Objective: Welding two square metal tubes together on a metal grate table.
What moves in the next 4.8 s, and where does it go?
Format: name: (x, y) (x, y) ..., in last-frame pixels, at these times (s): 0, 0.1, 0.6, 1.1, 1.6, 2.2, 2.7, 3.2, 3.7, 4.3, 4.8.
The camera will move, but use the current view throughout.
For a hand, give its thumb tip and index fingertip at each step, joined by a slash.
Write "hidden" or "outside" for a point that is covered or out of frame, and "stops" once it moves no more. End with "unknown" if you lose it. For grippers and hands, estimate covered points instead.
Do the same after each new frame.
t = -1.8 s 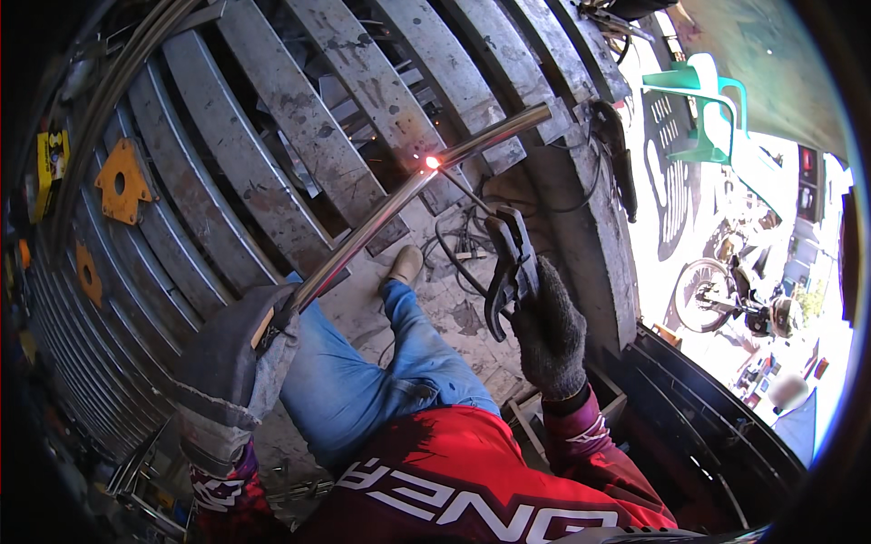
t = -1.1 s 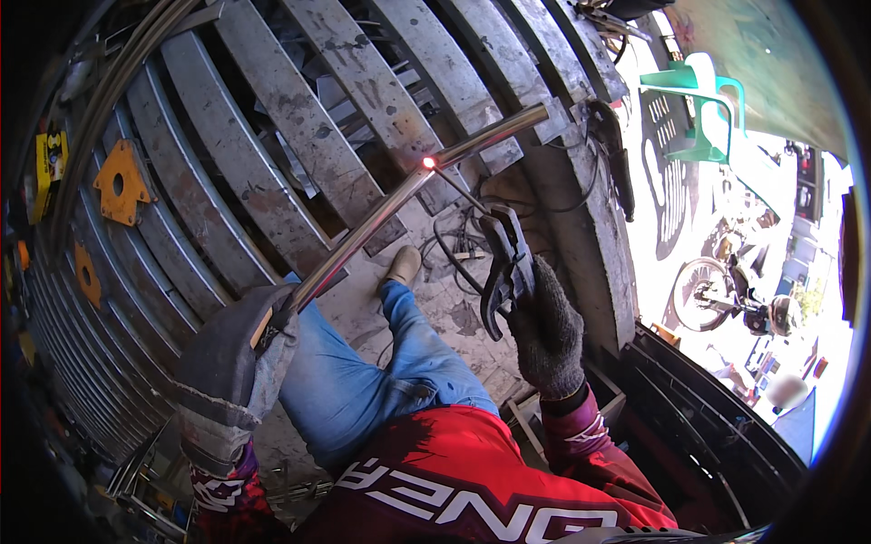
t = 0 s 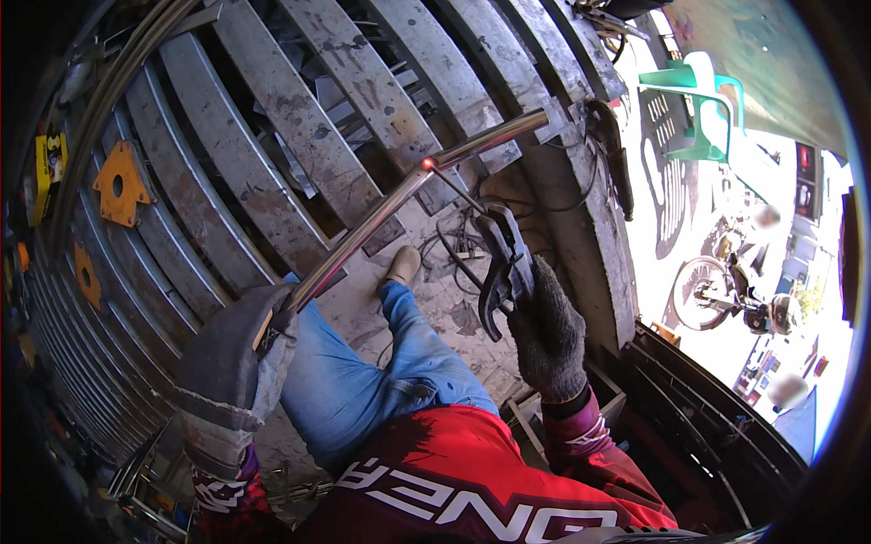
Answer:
angled steel tube: (340, 254) (339, 255) (338, 254) (339, 256) (339, 256) (332, 252) (328, 250) (334, 257) (307, 246) (321, 259) (289, 220)
welding electrode holder with rod: (508, 261) (508, 261) (510, 261) (507, 263) (506, 262) (503, 261) (502, 260) (528, 267) (538, 269) (541, 277) (525, 268)
left hand: (288, 320)/(283, 289) (286, 320)/(281, 289) (290, 320)/(283, 291) (289, 322)/(282, 290) (287, 322)/(281, 291) (282, 318)/(274, 286) (282, 311)/(276, 290) (292, 335)/(291, 297) (259, 319)/(258, 260) (285, 324)/(280, 293) (250, 286)/(257, 277)
right hand: (509, 316)/(532, 267) (508, 316)/(531, 267) (513, 316)/(536, 264) (512, 316)/(535, 265) (509, 315)/(532, 264) (509, 314)/(532, 263) (506, 310)/(524, 263) (519, 319)/(543, 263) (538, 320)/(561, 268) (544, 327)/(565, 276) (533, 316)/(548, 264)

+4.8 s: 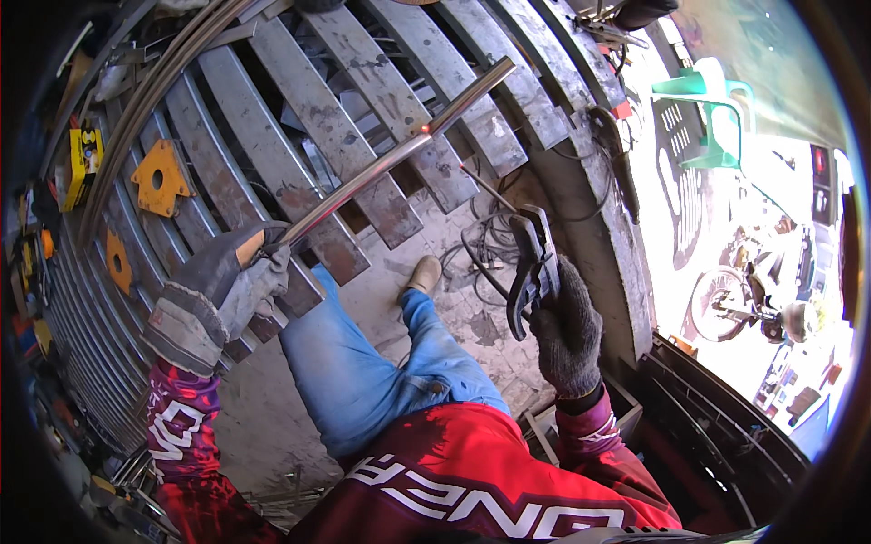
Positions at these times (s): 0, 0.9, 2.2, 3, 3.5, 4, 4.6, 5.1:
angled steel tube: (321, 212) (354, 259) (360, 256) (356, 258) (356, 255) (357, 255) (339, 237) (345, 250)
left hand: (282, 268)/(289, 262) (312, 319)/(308, 291) (318, 310)/(312, 282) (309, 313)/(309, 287) (306, 311)/(302, 283) (303, 305)/(313, 287) (282, 277)/(283, 245) (298, 299)/(295, 266)
right hand: (543, 309)/(556, 260) (534, 319)/(552, 268) (538, 318)/(556, 268) (533, 312)/(544, 266) (525, 314)/(544, 266) (529, 313)/(543, 267) (532, 315)/(553, 264) (540, 322)/(560, 272)

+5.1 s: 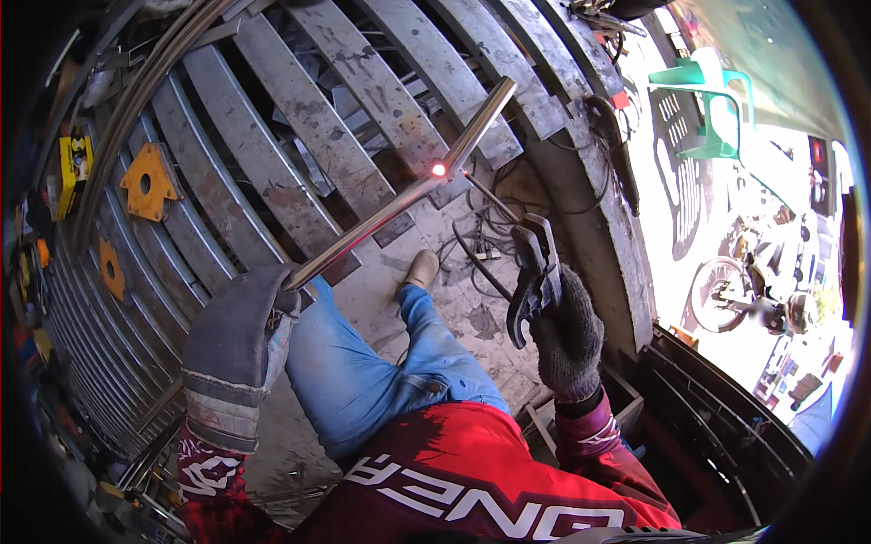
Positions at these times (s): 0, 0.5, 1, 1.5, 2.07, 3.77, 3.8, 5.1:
welding electrode holder with rod: (536, 272) (518, 268) (520, 263) (525, 265) (527, 268) (516, 257) stops
right hand: (538, 321)/(558, 269) (525, 315)/(544, 267) (525, 312)/(542, 264) (529, 312)/(545, 262) (529, 316)/(548, 266) (520, 308)/(539, 259) (520, 308)/(539, 259) (520, 304)/(540, 252)

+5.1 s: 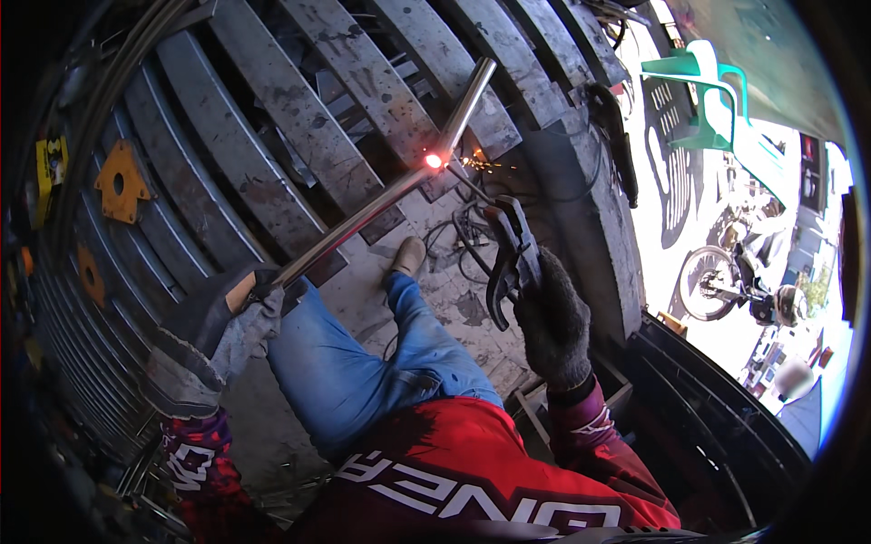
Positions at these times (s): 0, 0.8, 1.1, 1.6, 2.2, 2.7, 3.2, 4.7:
angled steel tube: (323, 248) (319, 244) (315, 245) (331, 255) (328, 252) (311, 268) (327, 246) (261, 205)
welding electrode holder with rod: (514, 253) (506, 249) (512, 251) (525, 261) (515, 262) (518, 261) (521, 260) (590, 321)
left hand: (269, 301)/(277, 280) (275, 283)/(274, 287) (262, 289)/(271, 280) (285, 292)/(288, 308) (275, 289)/(279, 305) (277, 295)/(280, 304) (278, 286)/(277, 303) (261, 242)/(228, 207)
right hand: (518, 304)/(540, 251) (514, 295)/(529, 247) (515, 302)/(534, 250) (526, 310)/(549, 261) (520, 309)/(539, 261) (517, 308)/(534, 259) (521, 309)/(543, 258) (578, 351)/(590, 311)

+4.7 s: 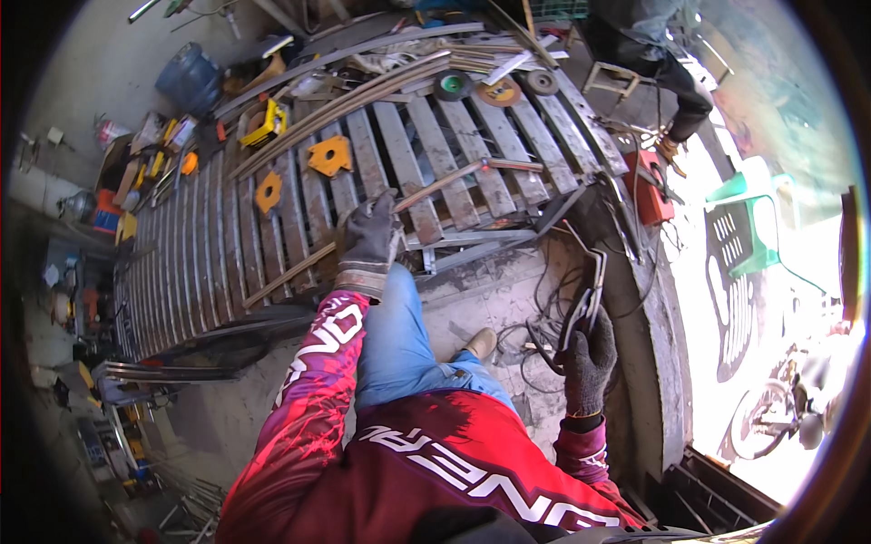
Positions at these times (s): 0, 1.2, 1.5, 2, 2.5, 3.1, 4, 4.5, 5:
angled steel tube: (406, 203) (275, 222) (274, 250) (296, 235) (289, 240) (264, 207) (249, 213) stops
angled steel tube: hidden hidden hidden hidden hidden hidden (337, 120) (325, 111) (329, 198)
welding electrode holder with rod: (585, 310) (583, 283) (561, 247) (514, 236) (501, 229) (503, 216) (551, 280) (543, 269) (588, 277)
left hand: (396, 222)/(388, 196) (266, 234)/(264, 226) (255, 246)/(260, 256) (280, 212)/(277, 201) (277, 234)/(273, 226) (250, 202)/(247, 198) (333, 127)/(325, 125) (319, 120)/(309, 114) (305, 205)/(304, 196)
right hand: (576, 334)/(587, 306) (571, 310)/(578, 289) (546, 277)/(558, 256) (497, 270)/(512, 248) (488, 266)/(498, 243) (492, 252)/(502, 230) (525, 306)/(541, 288) (520, 301)/(537, 280) (565, 304)/(578, 286)

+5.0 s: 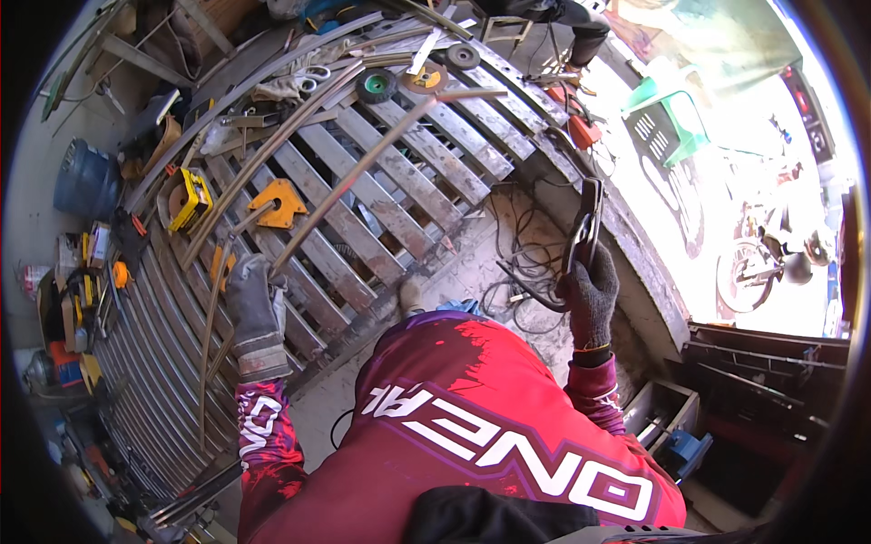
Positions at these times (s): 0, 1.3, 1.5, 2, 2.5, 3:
angled steel tube: (288, 253) (415, 219) (428, 210) stops
welding electrode holder with rod: (584, 231) (582, 282) (572, 268) (539, 244) (520, 250) (510, 239)
left hand: (267, 271)/(262, 262) (409, 221)/(410, 209) (411, 203)/(414, 188) (423, 202)/(423, 199) (415, 212)/(415, 210) (415, 209)/(417, 196)
right hand: (574, 262)/(577, 242) (582, 314)/(585, 289) (568, 300)/(580, 273) (531, 281)/(557, 250) (515, 287)/(535, 257) (508, 273)/(524, 245)

